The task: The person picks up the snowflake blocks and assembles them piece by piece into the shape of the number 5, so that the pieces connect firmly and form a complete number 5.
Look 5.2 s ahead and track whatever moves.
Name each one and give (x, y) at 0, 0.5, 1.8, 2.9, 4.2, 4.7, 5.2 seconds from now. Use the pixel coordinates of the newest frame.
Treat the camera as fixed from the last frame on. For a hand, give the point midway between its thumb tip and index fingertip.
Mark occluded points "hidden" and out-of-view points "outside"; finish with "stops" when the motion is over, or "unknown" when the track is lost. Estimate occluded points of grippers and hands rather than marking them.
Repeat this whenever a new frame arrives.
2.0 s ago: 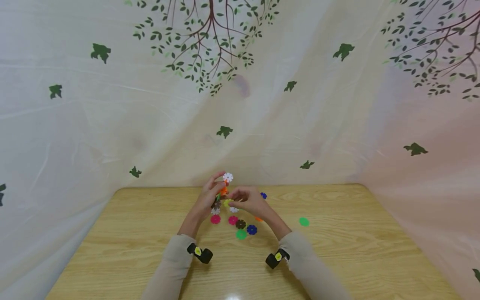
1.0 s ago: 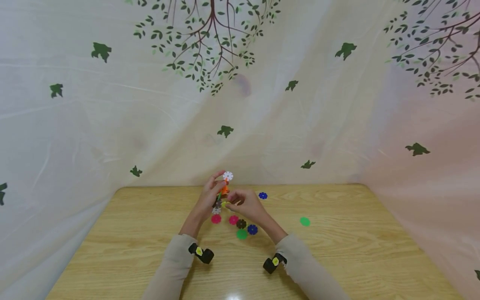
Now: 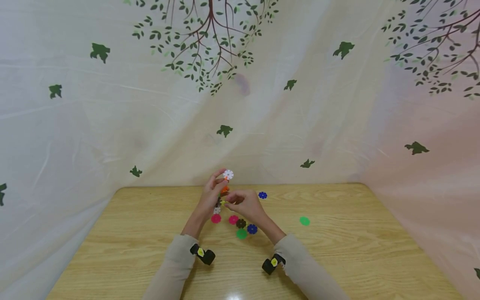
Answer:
green snowflake block: (305, 221) (305, 221) (305, 221) (305, 221) (296, 218) (286, 214) (276, 207)
right hand: (226, 203) (227, 204) (229, 203) (289, 215) (296, 219) (287, 215) (277, 207)

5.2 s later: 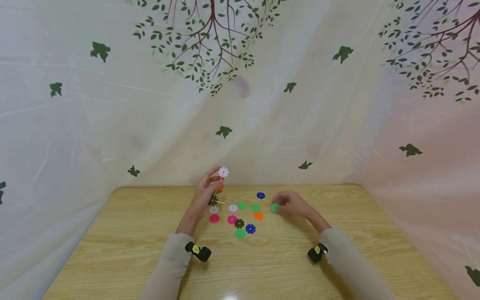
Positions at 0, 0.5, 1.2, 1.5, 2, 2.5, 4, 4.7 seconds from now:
green snowflake block: (275, 208) (255, 201) (235, 199) (233, 200) (229, 201) (228, 201) (232, 198) (232, 198)
right hand: (275, 207) (253, 200) (236, 197) (233, 198) (230, 200) (229, 200) (232, 194) (233, 194)

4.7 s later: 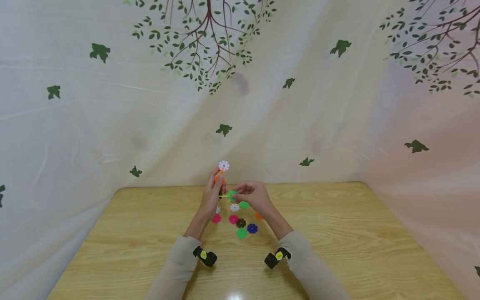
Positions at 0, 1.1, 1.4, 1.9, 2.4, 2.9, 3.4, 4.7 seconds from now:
green snowflake block: (232, 196) (234, 194) (235, 195) (232, 198) (230, 201) (229, 205) stops
right hand: (233, 193) (235, 191) (236, 193) (233, 195) (233, 199) (236, 207) (252, 215) (260, 217)

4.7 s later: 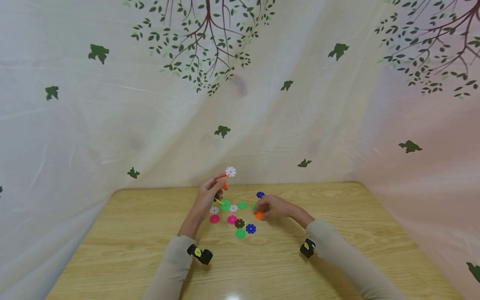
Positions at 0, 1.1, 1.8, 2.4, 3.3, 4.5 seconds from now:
multicolored snowflake block assembly: (224, 187) (224, 186) (221, 184) (220, 183) (218, 181) (218, 177)
green snowflake block: (226, 205) (225, 204) (224, 203) (224, 200) (224, 198) (229, 192)
orange snowflake block: (259, 215) (257, 214) (243, 204) (238, 198) (232, 199) (238, 193)
left hand: (226, 176) (225, 177) (223, 175) (220, 174) (217, 172) (226, 178)
right hand: (258, 217) (258, 215) (242, 202) (238, 198) (234, 199) (239, 193)

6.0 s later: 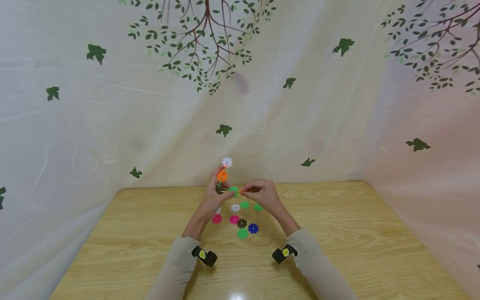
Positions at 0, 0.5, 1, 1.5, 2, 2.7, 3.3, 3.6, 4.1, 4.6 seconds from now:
multicolored snowflake block assembly: (222, 178) (222, 178) (219, 177) (216, 176) (214, 177) (215, 178) (217, 179) (217, 179) (213, 177) (211, 176)
green snowflake block: (233, 192) (234, 191) (232, 191) (228, 191) (225, 192) (225, 193) (227, 195) (227, 195) (224, 192) (223, 191)
orange snowflake block: (242, 193) (241, 192) (240, 192) (236, 191) (233, 194) (232, 196) (233, 198) (233, 197) (232, 192) (231, 190)
blue snowflake block: (253, 227) (253, 227) (253, 227) (253, 227) (253, 227) (253, 227) (252, 227) (255, 225) (254, 218) (248, 197)
left hand: (231, 178) (231, 178) (228, 178) (225, 178) (223, 179) (223, 180) (225, 181) (225, 181) (221, 178) (219, 177)
right hand: (242, 192) (240, 192) (239, 192) (244, 194) (251, 212) (252, 227) (254, 228) (256, 225) (255, 215) (249, 196)

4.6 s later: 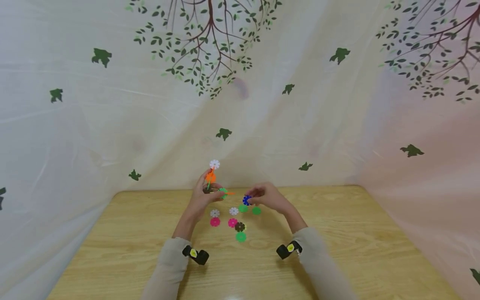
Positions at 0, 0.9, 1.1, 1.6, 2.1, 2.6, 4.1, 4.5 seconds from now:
blue snowflake block: (247, 200) (243, 191) stops
right hand: (248, 199) (243, 190) stops

